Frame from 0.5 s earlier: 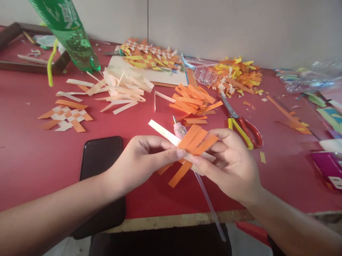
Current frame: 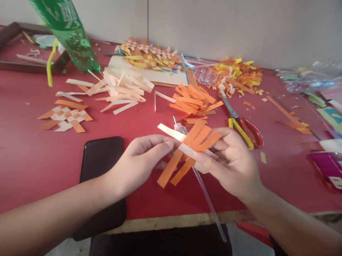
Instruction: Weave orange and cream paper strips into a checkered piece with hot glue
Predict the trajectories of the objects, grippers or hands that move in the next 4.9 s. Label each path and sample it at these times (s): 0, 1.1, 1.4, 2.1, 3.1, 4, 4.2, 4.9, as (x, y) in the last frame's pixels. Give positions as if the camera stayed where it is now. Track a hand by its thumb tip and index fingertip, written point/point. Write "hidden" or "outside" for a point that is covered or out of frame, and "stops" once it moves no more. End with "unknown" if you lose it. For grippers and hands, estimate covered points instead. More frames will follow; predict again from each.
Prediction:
orange and cream woven paper piece: (190, 149) (178, 135) (192, 154) (166, 116) (173, 125) (173, 127) (174, 124) (158, 115)
pink hot glue gun: (181, 131) (265, 127) (235, 134) (265, 121) (278, 117) (257, 150) (250, 148) (249, 121)
left hand: (178, 143)/(186, 149) (170, 137)/(165, 134) (187, 156)/(182, 154) (161, 124)/(153, 125) (167, 124)/(167, 122) (165, 128)/(164, 130) (165, 128)/(160, 130) (151, 118)/(146, 122)
right hand: (197, 153)/(206, 141) (221, 136)/(231, 132) (191, 155)/(222, 137) (237, 128)/(231, 129) (249, 137)/(243, 141) (217, 157)/(220, 160) (217, 153)/(220, 153) (226, 130)/(225, 122)

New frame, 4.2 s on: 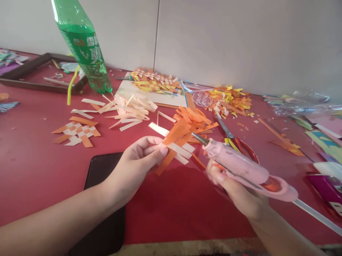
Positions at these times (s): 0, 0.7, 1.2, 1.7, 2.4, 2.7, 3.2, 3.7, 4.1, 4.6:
orange and cream woven paper piece: (175, 144) (161, 134) (179, 153) (179, 154) (178, 152) (178, 151) (179, 153) (177, 153) (176, 151) (172, 142)
pink hot glue gun: (243, 169) (240, 145) (260, 170) (249, 173) (236, 186) (232, 191) (233, 194) stops
left hand: (167, 147)/(163, 148) (155, 137)/(150, 141) (173, 156)/(165, 144) (177, 163)/(165, 156) (169, 160)/(165, 159) (169, 158)/(166, 152) (166, 159)/(165, 156) (163, 160)/(165, 158) (161, 162)/(171, 160) (164, 149)/(155, 139)
right hand: (215, 173)/(218, 173) (222, 151)/(220, 143) (230, 180)/(223, 175) (218, 179)/(210, 183) unknown

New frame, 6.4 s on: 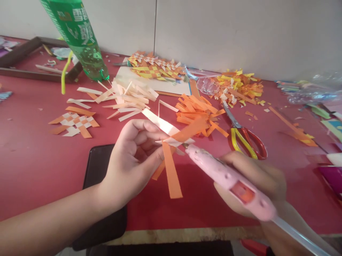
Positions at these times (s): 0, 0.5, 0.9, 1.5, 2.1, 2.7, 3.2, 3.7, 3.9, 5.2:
orange and cream woven paper piece: (174, 140) (172, 135) (188, 155) (195, 159) (193, 161) (191, 161) (196, 159) (197, 169) (196, 170) (196, 164)
pink hot glue gun: (227, 180) (197, 166) (178, 149) stops
left hand: (173, 153)/(156, 139) (168, 142)/(155, 130) (186, 163)/(170, 145) (191, 170)/(175, 150) (192, 168)/(173, 149) (193, 170)/(174, 151) (188, 155)/(189, 159) (197, 171)/(198, 175) (193, 167)/(194, 176) (192, 167)/(190, 178)
right hand: (224, 168)/(226, 175) (211, 166)/(201, 151) (188, 183)/(206, 177) (206, 164)/(212, 169) (201, 166)/(217, 176) (198, 167)/(223, 162) (202, 165)/(223, 154) (205, 166)/(227, 157) (203, 167)/(225, 158) (206, 158)/(222, 147)

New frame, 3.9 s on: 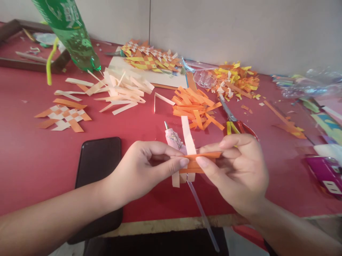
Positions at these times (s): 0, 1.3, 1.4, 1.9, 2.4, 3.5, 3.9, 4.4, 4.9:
orange and cream woven paper piece: (191, 161) (191, 156) (192, 159) (190, 157) (189, 151) (186, 148) (193, 156) (196, 160) (199, 164)
left hand: (189, 159)/(190, 168) (188, 159)/(186, 170) (190, 165)/(188, 173) (186, 160)/(198, 167) (188, 156)/(197, 163) (186, 154)/(190, 160) (191, 165)/(190, 169) (189, 168)/(187, 150) (195, 173)/(190, 171)
right hand: (199, 158)/(220, 149) (201, 150)/(218, 139) (203, 150)/(217, 143) (205, 154)/(206, 158) (192, 172)/(188, 174) (198, 182)/(189, 172) (194, 165)/(210, 141) (193, 165)/(206, 143) (195, 168)/(213, 151)

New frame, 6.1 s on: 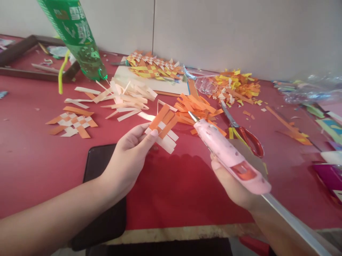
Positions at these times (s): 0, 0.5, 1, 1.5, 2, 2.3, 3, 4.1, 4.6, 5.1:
orange and cream woven paper piece: (162, 128) (170, 136) (169, 137) (169, 138) (168, 135) (168, 135) (165, 132) (184, 153) (189, 182) (185, 177)
pink hot glue gun: (227, 154) (221, 161) (215, 168) (213, 167) (211, 166) (211, 165) (209, 165) (180, 154) stops
left hand: (160, 129)/(163, 129) (167, 139)/(174, 131) (166, 139)/(172, 132) (166, 138)/(173, 131) (163, 137)/(171, 137) (163, 136)/(171, 135) (161, 133)/(167, 126) (178, 150)/(185, 141) (189, 178)/(207, 177) (186, 163)/(201, 157)

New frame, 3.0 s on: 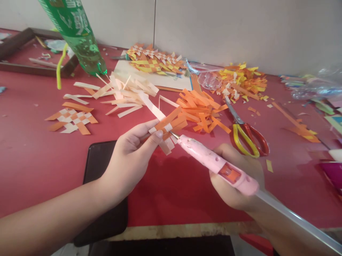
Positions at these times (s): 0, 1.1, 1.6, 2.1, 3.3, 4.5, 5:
orange and cream woven paper piece: (167, 128) (187, 150) (192, 180) (188, 174) (193, 158) (188, 159) (191, 156)
pink hot glue gun: (214, 163) (183, 151) stops
left hand: (163, 129)/(169, 122) (181, 147)/(188, 138) (193, 175)/(211, 175) (189, 160)/(205, 154) (189, 153)/(187, 155) (185, 152)/(179, 164) (188, 157)/(185, 164)
right hand: (215, 163)/(219, 169) (214, 158)/(201, 148) (210, 168)/(207, 167) (201, 176)/(192, 173) (201, 167)/(201, 167) (201, 160)/(203, 153) (205, 156)/(207, 152)

